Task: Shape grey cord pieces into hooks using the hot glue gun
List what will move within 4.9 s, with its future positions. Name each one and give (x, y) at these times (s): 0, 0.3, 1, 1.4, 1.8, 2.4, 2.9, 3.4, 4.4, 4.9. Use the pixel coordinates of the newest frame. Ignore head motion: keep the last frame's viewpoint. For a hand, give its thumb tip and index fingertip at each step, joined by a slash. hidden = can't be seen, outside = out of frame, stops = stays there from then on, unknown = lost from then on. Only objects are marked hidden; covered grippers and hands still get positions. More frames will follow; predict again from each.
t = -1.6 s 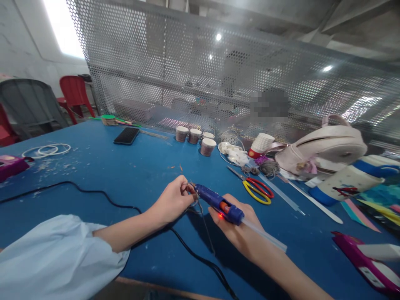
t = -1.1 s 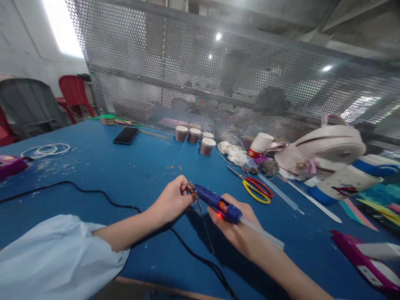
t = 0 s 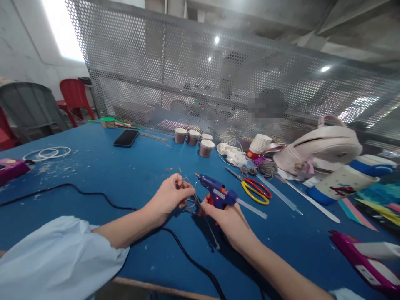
blue hot glue gun: (217, 190) (223, 187) (227, 187) (238, 182) (248, 189) (236, 186) (243, 188) (228, 199) (227, 191) (234, 200)
long grey cord: (194, 201) (194, 199) (204, 203) (210, 201) (227, 215) (219, 215) (210, 206) (206, 201) (208, 207) (208, 211)
left hand: (197, 189)/(180, 184) (195, 187)/(184, 181) (215, 180)/(211, 183) (216, 182)/(208, 184) (229, 199)/(220, 202) (208, 192)/(201, 194) (195, 188)/(192, 189) (199, 191)/(194, 194) (206, 194)/(202, 195) (201, 190)/(197, 191)
right hand: (202, 201)/(204, 203) (207, 196)/(207, 197) (215, 196)/(216, 195) (225, 191)/(221, 186) (235, 203)/(231, 197) (222, 200)/(222, 201) (233, 192)/(230, 190) (220, 206)/(219, 198) (218, 198)/(217, 198) (222, 206)/(227, 221)

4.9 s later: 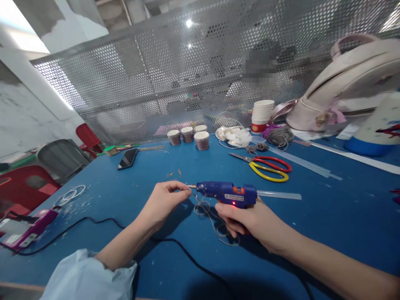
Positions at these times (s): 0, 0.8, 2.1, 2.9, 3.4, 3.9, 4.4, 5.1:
right hand: (213, 205)/(224, 219) (213, 207)/(227, 224) (213, 206)/(219, 212) (215, 207)/(220, 215) (215, 206)/(226, 219) (215, 207)/(234, 227) (216, 207)/(230, 223) (215, 207)/(231, 221)

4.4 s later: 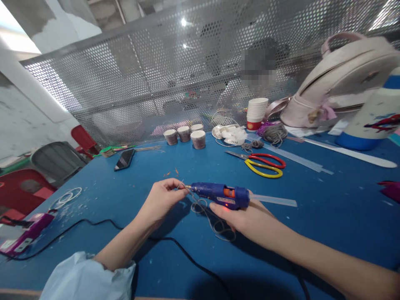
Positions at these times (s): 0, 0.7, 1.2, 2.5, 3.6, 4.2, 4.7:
blue hot glue gun: (221, 195) (220, 194) (219, 194) (223, 174) (220, 172) stops
left hand: (190, 189)/(186, 191) (191, 190)/(187, 192) (191, 190)/(186, 191) (186, 186)/(179, 188) (186, 193)/(179, 193) (185, 193)/(182, 199) (183, 191)/(182, 199)
right hand: (212, 203)/(226, 219) (211, 203)/(226, 217) (211, 204)/(225, 217) (238, 187)/(256, 186) (200, 191)/(202, 192) (201, 188)/(203, 192) (200, 186)/(204, 194)

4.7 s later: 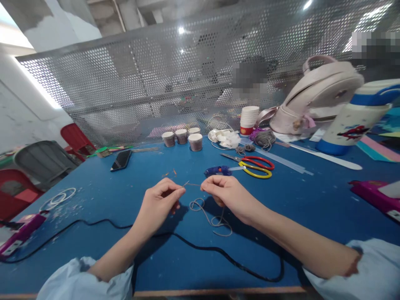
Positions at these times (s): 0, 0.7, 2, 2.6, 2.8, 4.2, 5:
right hand: (200, 184)/(204, 192) (202, 182)/(206, 190) (202, 185)/(204, 188) (201, 186)/(203, 188) (201, 186)/(203, 187) (196, 192)/(199, 194) (195, 195)/(198, 197)

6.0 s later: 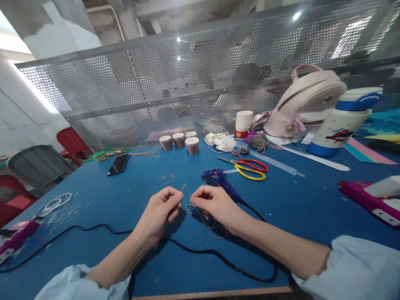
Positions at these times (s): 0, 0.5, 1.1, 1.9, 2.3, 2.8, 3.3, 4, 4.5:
long grey cord: (193, 208) (192, 208) (192, 207) (191, 206) (188, 203) (176, 194) (168, 186) (181, 199) (152, 192)
left hand: (185, 190)/(179, 201) (183, 189)/(184, 197) (185, 191)/(179, 200) (186, 194)/(181, 200) (187, 196)/(181, 201) (167, 181)/(162, 185) (161, 180)/(155, 185) (178, 192)/(172, 193) (115, 173)/(109, 173)
right hand: (189, 199)/(193, 203) (189, 200)/(192, 203) (188, 201)/(192, 204) (188, 202)/(192, 204) (187, 204)/(191, 208) (194, 223)/(201, 236) (199, 225)/(208, 236) (178, 200)/(184, 203) (220, 221)/(229, 226)

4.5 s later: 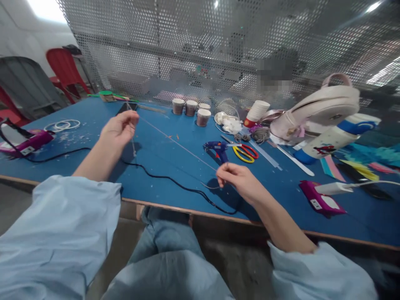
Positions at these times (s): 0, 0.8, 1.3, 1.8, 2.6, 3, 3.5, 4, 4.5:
blue hot glue gun: (216, 149) (216, 149) (216, 149) (216, 149) (215, 151) (215, 151) (218, 152) (217, 151) (246, 158)
long grey cord: (169, 138) (103, 191) (112, 204) (146, 200) (176, 195) (178, 197) (184, 177) (201, 147) (213, 153)
short grey cord piece: hidden (265, 263) (185, 113) (168, 136) stops
left hand: (135, 113)/(132, 110) (110, 192)/(97, 201) (117, 206)/(110, 206) (154, 198)/(149, 199) (186, 191)/(178, 193) (188, 194)/(178, 194) (196, 172)/(184, 173) (212, 140)/(204, 141) (221, 149)/(217, 151)
right hand: (218, 171)/(222, 177) (285, 286)/(277, 270) (188, 93)/(185, 91) (196, 110)/(194, 114) (225, 147)/(224, 144) (222, 148)/(221, 144) (224, 150)/(221, 149) (219, 156)/(216, 153) (242, 161)/(241, 164)

